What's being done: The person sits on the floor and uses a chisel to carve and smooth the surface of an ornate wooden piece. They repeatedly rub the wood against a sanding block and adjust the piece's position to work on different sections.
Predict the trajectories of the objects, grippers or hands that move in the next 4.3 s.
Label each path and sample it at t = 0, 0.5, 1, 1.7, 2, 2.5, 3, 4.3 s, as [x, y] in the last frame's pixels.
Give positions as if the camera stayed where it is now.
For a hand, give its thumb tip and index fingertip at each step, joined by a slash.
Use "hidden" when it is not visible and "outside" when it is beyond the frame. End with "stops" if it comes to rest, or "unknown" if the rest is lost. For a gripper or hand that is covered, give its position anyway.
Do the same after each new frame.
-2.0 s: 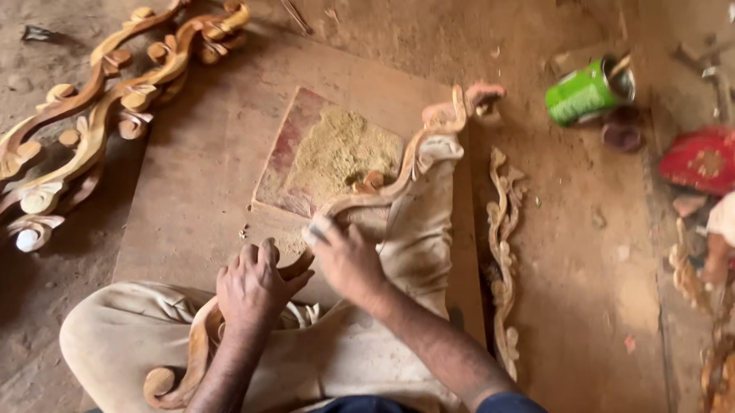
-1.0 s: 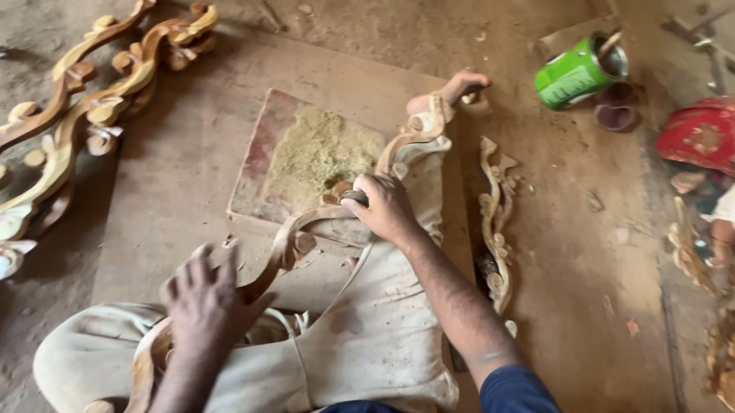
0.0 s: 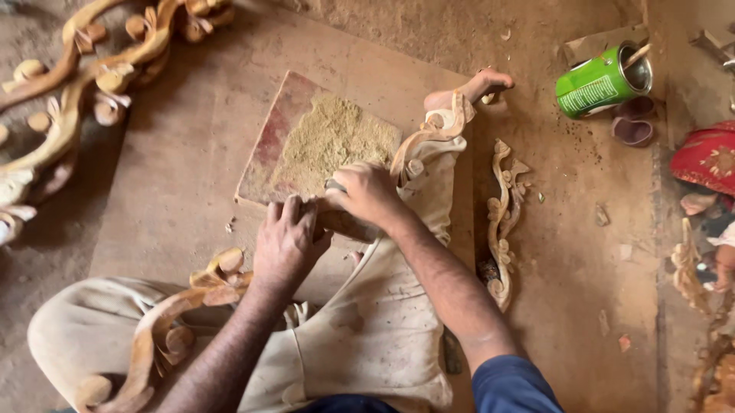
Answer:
folded dark sandpaper piece: [334, 186] [353, 163] [331, 198] [343, 197] [340, 196] [356, 172] [362, 191] [371, 179]
right hand: [336, 195]/[351, 192] [336, 169]/[357, 138] [340, 212]/[341, 189] [346, 209]/[342, 197] [351, 214]/[344, 203] [358, 195]/[355, 180] [360, 202]/[361, 179] [376, 189]/[368, 174]

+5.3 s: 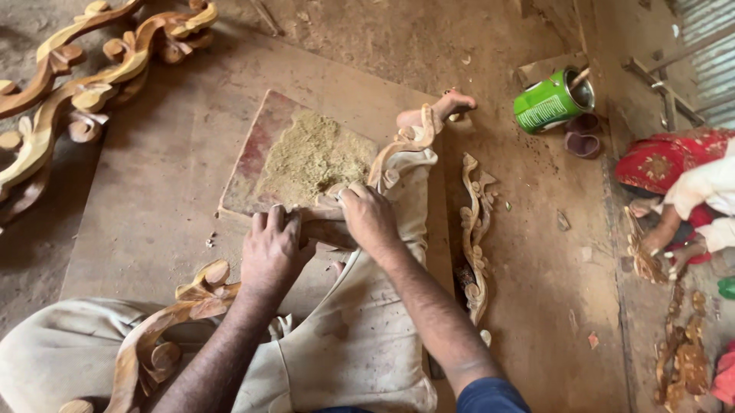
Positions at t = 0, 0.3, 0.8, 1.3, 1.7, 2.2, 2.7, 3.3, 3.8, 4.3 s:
long carved wooden scroll piece: [301, 213] [304, 213] [306, 217] [303, 219] [302, 218] [288, 221] [285, 224] [287, 220] [286, 220] [294, 215]
folded dark sandpaper piece: [341, 197] [339, 198] [335, 199] [332, 200] [328, 197] [324, 204] [320, 239] [293, 222] [279, 236] [246, 295]
left hand: [313, 246]/[298, 216] [314, 246]/[299, 216] [313, 251]/[300, 215] [311, 249]/[299, 216] [311, 250]/[297, 216] [232, 335]/[180, 275] [192, 324]/[175, 287] [192, 322]/[179, 286] [188, 325]/[174, 288] [183, 328]/[180, 285]
right hand: [350, 202]/[348, 202] [352, 201]/[345, 197] [351, 202]/[346, 197] [336, 201]/[337, 200] [343, 198]/[342, 198] [331, 209]/[322, 202] [283, 238]/[273, 235] [296, 228]/[294, 223] [283, 250]/[273, 242] [251, 307]/[242, 298]

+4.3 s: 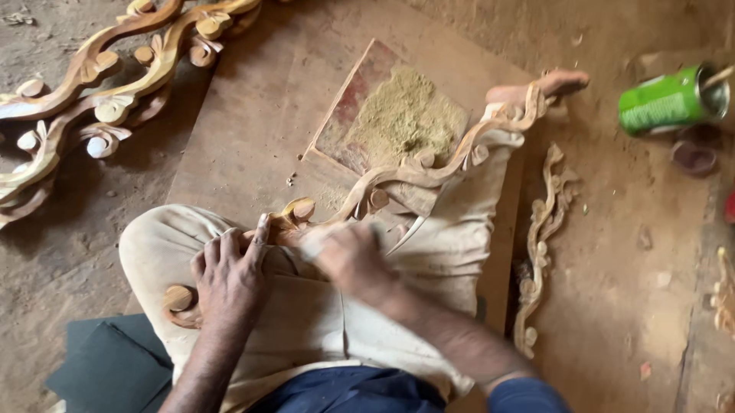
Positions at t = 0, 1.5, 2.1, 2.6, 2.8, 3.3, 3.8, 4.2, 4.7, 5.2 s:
folded dark sandpaper piece: [312, 243] [288, 232] [297, 235] [359, 193] [388, 208] [349, 216] [351, 208] [354, 197] [352, 214] [371, 203]
left hand: [258, 258]/[261, 220] [266, 262]/[265, 224] [260, 261]/[266, 221] [267, 260]/[264, 220] [278, 265]/[263, 221] [334, 230]/[321, 216] [333, 226]/[321, 220] [333, 231]/[317, 223] stops
right hand: [315, 255]/[308, 245] [304, 238]/[296, 225] [312, 236]/[310, 230] [360, 211]/[355, 204] [381, 211]/[380, 202] [338, 237]/[365, 200] [337, 225]/[366, 191] [345, 209]/[364, 186] [359, 227]/[361, 205] [364, 224]/[371, 197]

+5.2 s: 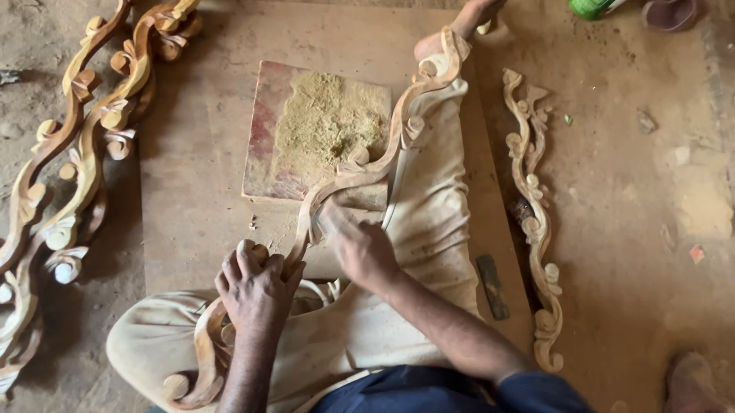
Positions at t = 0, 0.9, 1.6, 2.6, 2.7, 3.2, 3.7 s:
long carved wooden scroll piece: [317, 193] [309, 190] [334, 181] [332, 181] [331, 177] [328, 180] [327, 185]
folded dark sandpaper piece: [323, 221] [318, 213] [286, 228] [311, 240] [312, 228] [307, 246] [288, 275]
left hand: [301, 267]/[278, 265] [297, 268]/[275, 256] [279, 211]/[280, 205] [324, 230]/[307, 240] [328, 220]/[315, 231] [321, 240]/[307, 250] [315, 265]/[300, 266]
right hand: [325, 244]/[320, 217] [323, 244]/[316, 216] [326, 158]/[341, 114] [320, 141]/[337, 109] [319, 143]/[337, 109] [316, 145]/[335, 110] [313, 149]/[331, 112]

